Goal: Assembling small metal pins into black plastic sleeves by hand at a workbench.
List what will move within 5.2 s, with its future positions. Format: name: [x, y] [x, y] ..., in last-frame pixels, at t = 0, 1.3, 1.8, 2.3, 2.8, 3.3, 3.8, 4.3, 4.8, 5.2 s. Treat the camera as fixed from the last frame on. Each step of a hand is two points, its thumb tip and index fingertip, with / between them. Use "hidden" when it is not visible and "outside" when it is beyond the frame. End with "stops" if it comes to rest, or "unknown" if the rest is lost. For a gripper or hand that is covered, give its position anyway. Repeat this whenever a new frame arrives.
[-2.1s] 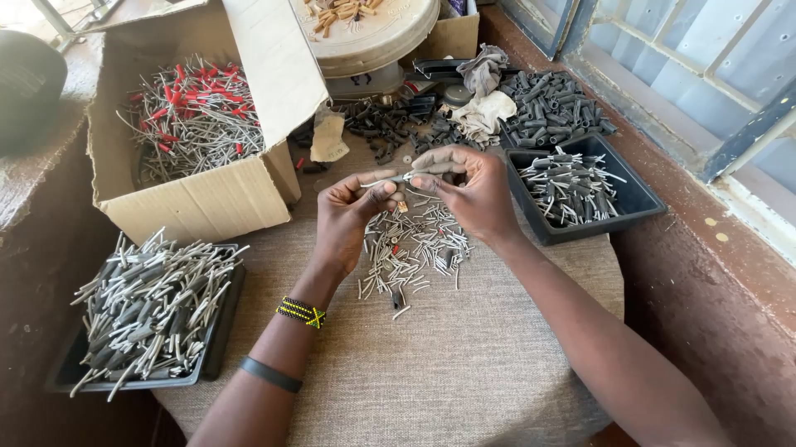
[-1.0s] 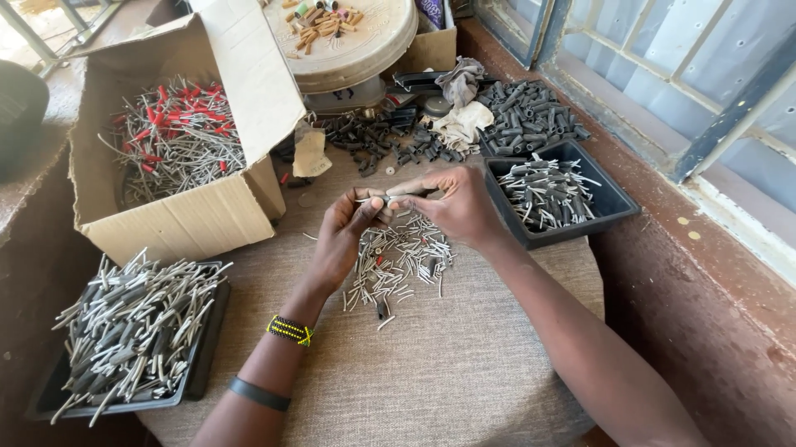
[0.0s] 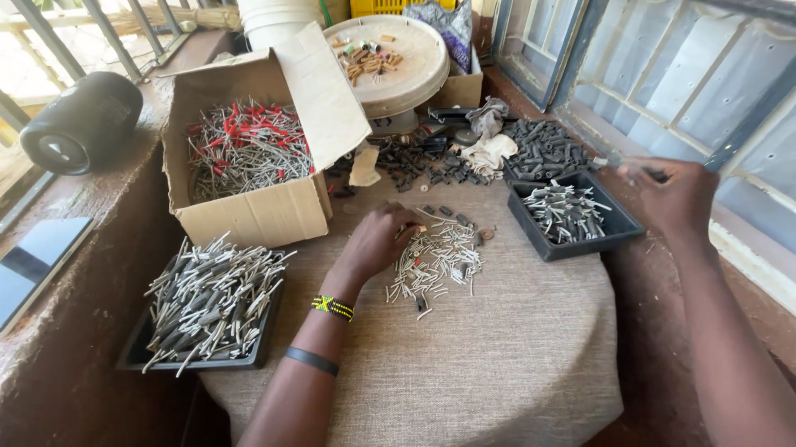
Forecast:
black plastic sleeve: hidden [421, 206] [405, 209] [416, 204] [415, 201] [404, 199] [413, 201] [413, 195] stops
left hand: [417, 229]/[421, 224] [421, 216]/[414, 198] [413, 216]/[410, 195] [410, 197]/[407, 192] [408, 198]/[409, 190] [405, 199]/[405, 192] [407, 196]/[410, 195] [407, 191]/[410, 193] stops
right hand: [622, 166]/[628, 162] [432, 216]/[430, 210] [436, 255]/[432, 252] [432, 200]/[431, 192] [434, 200]/[434, 191] [443, 257]/[439, 258] [441, 192]/[439, 187] [434, 196]/[434, 184] [434, 198]/[436, 189] [433, 198]/[437, 192]

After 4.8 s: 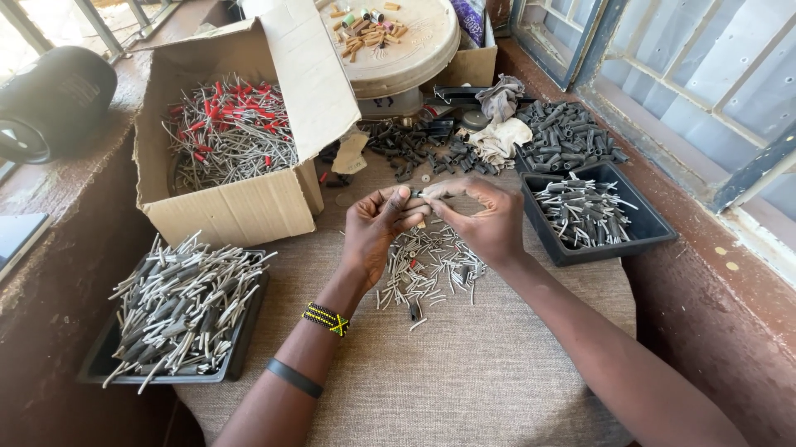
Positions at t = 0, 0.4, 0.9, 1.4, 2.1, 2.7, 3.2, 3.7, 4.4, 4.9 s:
black plastic sleeve: [413, 195] [415, 194] [408, 193] [409, 199] [416, 207] [405, 198] [407, 200] [417, 205] stops
left hand: [407, 190]/[412, 189] [408, 190]/[413, 190] [400, 191]/[403, 187] [406, 194]/[406, 194] [413, 199]/[413, 200] [406, 197]/[408, 197] [408, 197]/[408, 197] [414, 200]/[414, 203] [427, 209]/[421, 209] [425, 209]/[421, 207]
right hand: [434, 200]/[436, 191] [432, 200]/[438, 193] [441, 197]/[441, 193] [433, 291]/[429, 279] [437, 207]/[432, 199] [428, 258]/[433, 249] [427, 288]/[425, 279] [434, 217]/[433, 207] [445, 220]/[440, 197] [439, 201]/[441, 186]

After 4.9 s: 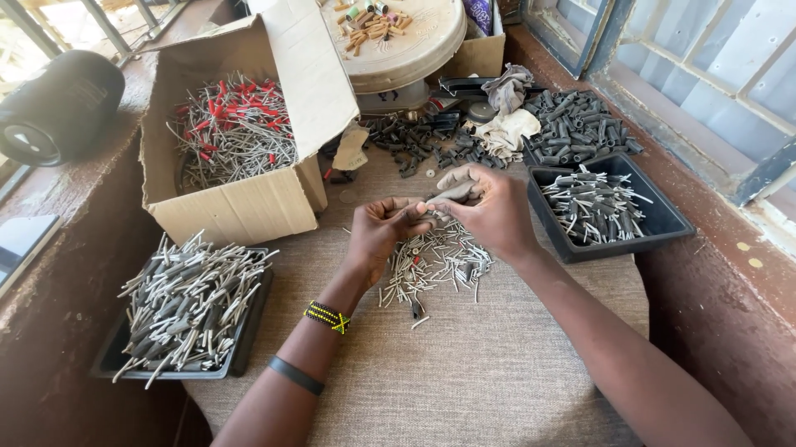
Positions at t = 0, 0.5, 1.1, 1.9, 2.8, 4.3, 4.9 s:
black plastic sleeve: [422, 205] [422, 195] [417, 194] [398, 188] [408, 191] [426, 204] [450, 186]
left hand: [429, 206]/[425, 203] [417, 193]/[422, 191] [421, 193]/[424, 189] [397, 187]/[401, 181] [401, 190]/[406, 183] [419, 207]/[419, 192] [383, 180]/[410, 197]
right hand: [441, 198]/[444, 182] [434, 196]/[449, 177] [432, 195]/[449, 180] [401, 263]/[402, 253] [442, 199]/[439, 192] [432, 215]/[432, 192] [448, 197]/[448, 181]

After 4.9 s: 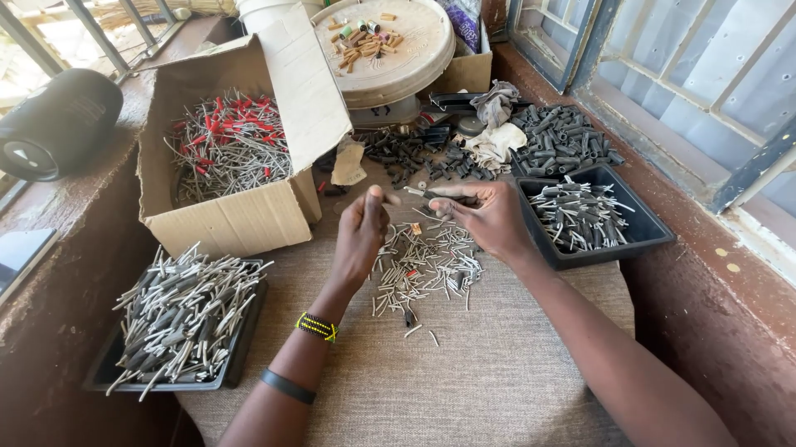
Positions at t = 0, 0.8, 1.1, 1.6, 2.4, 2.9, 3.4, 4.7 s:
black plastic sleeve: [438, 195] [430, 205] [431, 205] [431, 205] [424, 213] [521, 178] hidden hidden
left hand: [374, 190]/[400, 206] [408, 207]/[405, 197] [402, 201]/[399, 196] [399, 201]/[398, 199] [414, 217]/[413, 216] [399, 208]/[399, 216] [386, 220]/[388, 215] [378, 249]/[378, 245]
right hand: [437, 206]/[436, 191] [435, 209]/[430, 202] [436, 208]/[430, 198] [435, 210]/[429, 200] [427, 214]/[426, 201] [517, 181]/[527, 181] [620, 204]/[621, 189] [411, 215]/[406, 198]

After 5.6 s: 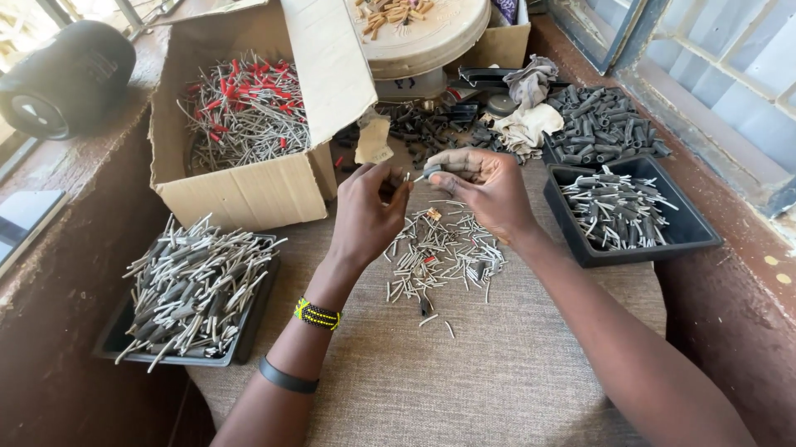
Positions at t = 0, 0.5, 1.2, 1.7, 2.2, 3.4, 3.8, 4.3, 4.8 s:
left hand: [407, 184]/[404, 184] [410, 172]/[403, 158] [404, 181]/[407, 168] [406, 178]/[402, 169] [411, 180]/[399, 168] [405, 171]/[415, 157] [406, 184]/[422, 155] [372, 179]/[402, 136] [371, 242]/[370, 236]

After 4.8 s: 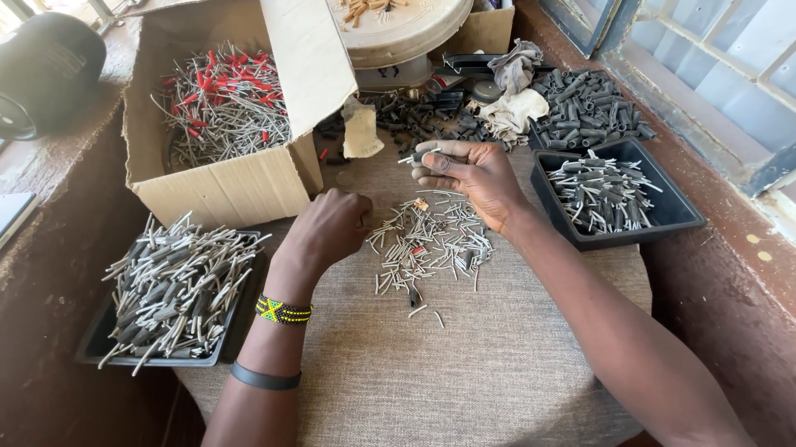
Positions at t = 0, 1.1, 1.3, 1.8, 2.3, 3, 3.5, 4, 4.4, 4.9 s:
black plastic sleeve: [423, 156] [419, 159] [416, 162] [411, 170] [424, 154] [416, 155] [415, 156] [411, 162] stops
left hand: [362, 233]/[361, 226] [384, 171]/[393, 167] [392, 169]/[391, 163] [394, 175]/[390, 164] [362, 244]/[358, 237] [383, 177]/[377, 168] [387, 164]/[382, 152] [381, 170]/[378, 168] [386, 174]/[376, 167] [392, 173]/[396, 163]
right hand: [426, 160]/[420, 148] [420, 162]/[415, 151] [419, 167]/[414, 154] [410, 175]/[410, 160] [426, 157]/[424, 144] [423, 157]/[413, 152] [422, 160]/[410, 154] stops

